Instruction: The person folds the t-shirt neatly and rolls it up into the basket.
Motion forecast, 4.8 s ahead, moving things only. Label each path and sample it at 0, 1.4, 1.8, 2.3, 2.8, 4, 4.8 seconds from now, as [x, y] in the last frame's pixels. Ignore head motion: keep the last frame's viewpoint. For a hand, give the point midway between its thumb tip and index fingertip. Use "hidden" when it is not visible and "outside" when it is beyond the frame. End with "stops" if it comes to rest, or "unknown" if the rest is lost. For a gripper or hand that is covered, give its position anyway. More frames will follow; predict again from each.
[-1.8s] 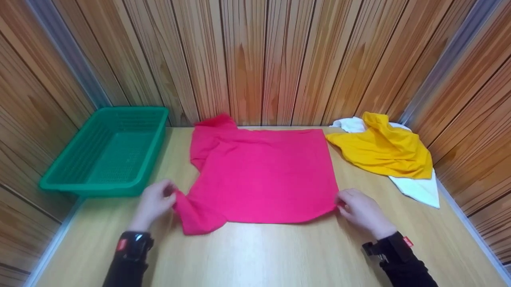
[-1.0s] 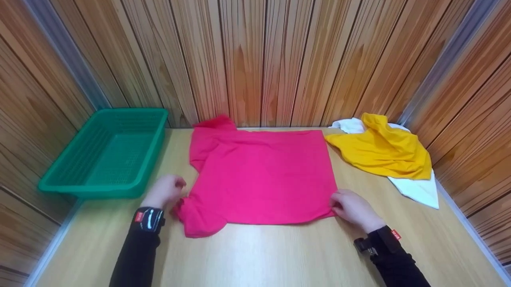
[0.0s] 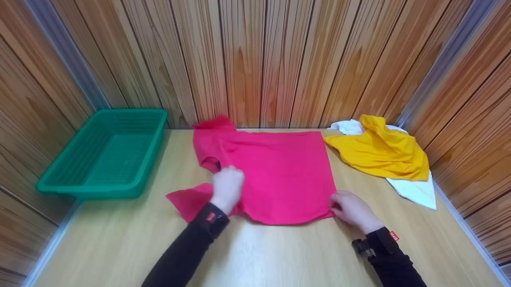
left hand: [238, 180] [224, 186] [226, 188] [217, 186] [178, 185] [186, 203] [172, 225]

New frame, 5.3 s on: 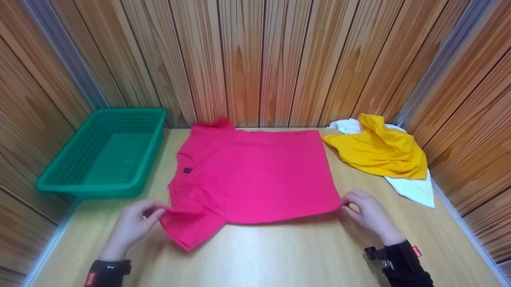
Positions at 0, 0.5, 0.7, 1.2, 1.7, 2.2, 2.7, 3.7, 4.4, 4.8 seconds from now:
left hand: [170, 210] [170, 204] [170, 204] [173, 199] [177, 184] [178, 160] [169, 160] [160, 168] [175, 143] [178, 136]
right hand: [344, 207] [346, 203] [347, 202] [346, 200] [348, 200] [347, 194] [350, 201] [357, 197] [346, 180] [341, 169]

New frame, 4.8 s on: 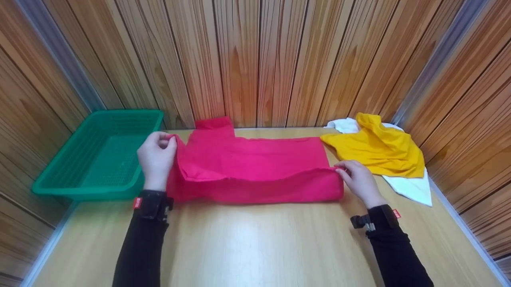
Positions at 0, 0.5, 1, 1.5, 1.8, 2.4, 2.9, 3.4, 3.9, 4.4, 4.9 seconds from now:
left hand: [175, 137] [176, 137] [182, 141] [188, 141] [194, 139] [194, 147] [185, 165] [178, 185] [174, 191] [172, 199] [171, 213]
right hand: [339, 168] [338, 163] [335, 167] [335, 171] [334, 172] [334, 172] [336, 176] [341, 194] [339, 195] [340, 196] [343, 205]

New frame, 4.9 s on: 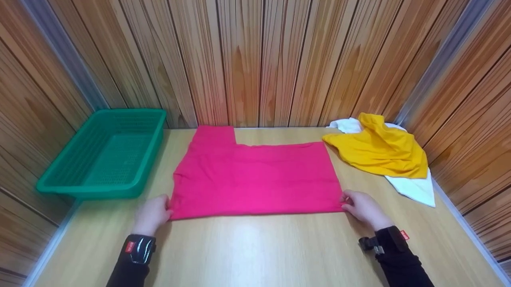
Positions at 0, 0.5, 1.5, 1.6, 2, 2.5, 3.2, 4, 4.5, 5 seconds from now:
pink t-shirt: [255, 178] [255, 188] [255, 190] [255, 190] [255, 190] [256, 197] [256, 202] stops
left hand: [173, 212] [171, 224] [186, 202] [192, 199] [200, 205] [198, 214] [199, 219] [199, 219] [198, 200] [189, 171]
right hand: [345, 205] [349, 216] [337, 200] [331, 197] [325, 199] [329, 206] [331, 200] [333, 161] stops

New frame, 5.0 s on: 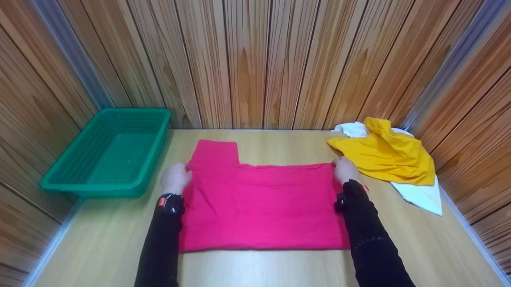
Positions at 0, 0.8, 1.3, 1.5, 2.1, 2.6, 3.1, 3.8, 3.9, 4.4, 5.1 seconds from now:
left hand: [192, 172] [194, 167] [197, 170] [198, 170] [207, 168] [227, 197] [230, 206] [203, 197] [204, 197] [204, 187] [197, 161]

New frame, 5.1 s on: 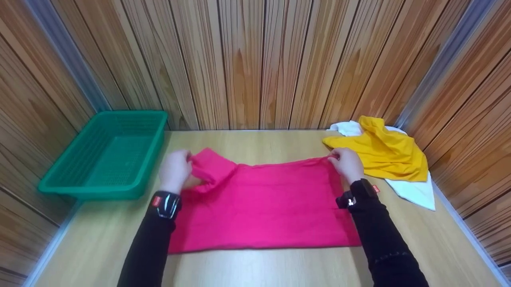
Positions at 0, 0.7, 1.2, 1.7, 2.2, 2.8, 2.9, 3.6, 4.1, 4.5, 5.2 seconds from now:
pink t-shirt: [259, 205] [260, 204] [258, 208] [258, 215] stops
left hand: [194, 161] [194, 156] [193, 182] [186, 202] [182, 208] [182, 224] [181, 223] [180, 242] [177, 233] [179, 244] [189, 237]
right hand: [332, 158] [337, 163] [340, 180] [346, 192] [345, 203] [345, 206] [345, 206] [346, 203] [348, 202] [348, 206] [334, 205]

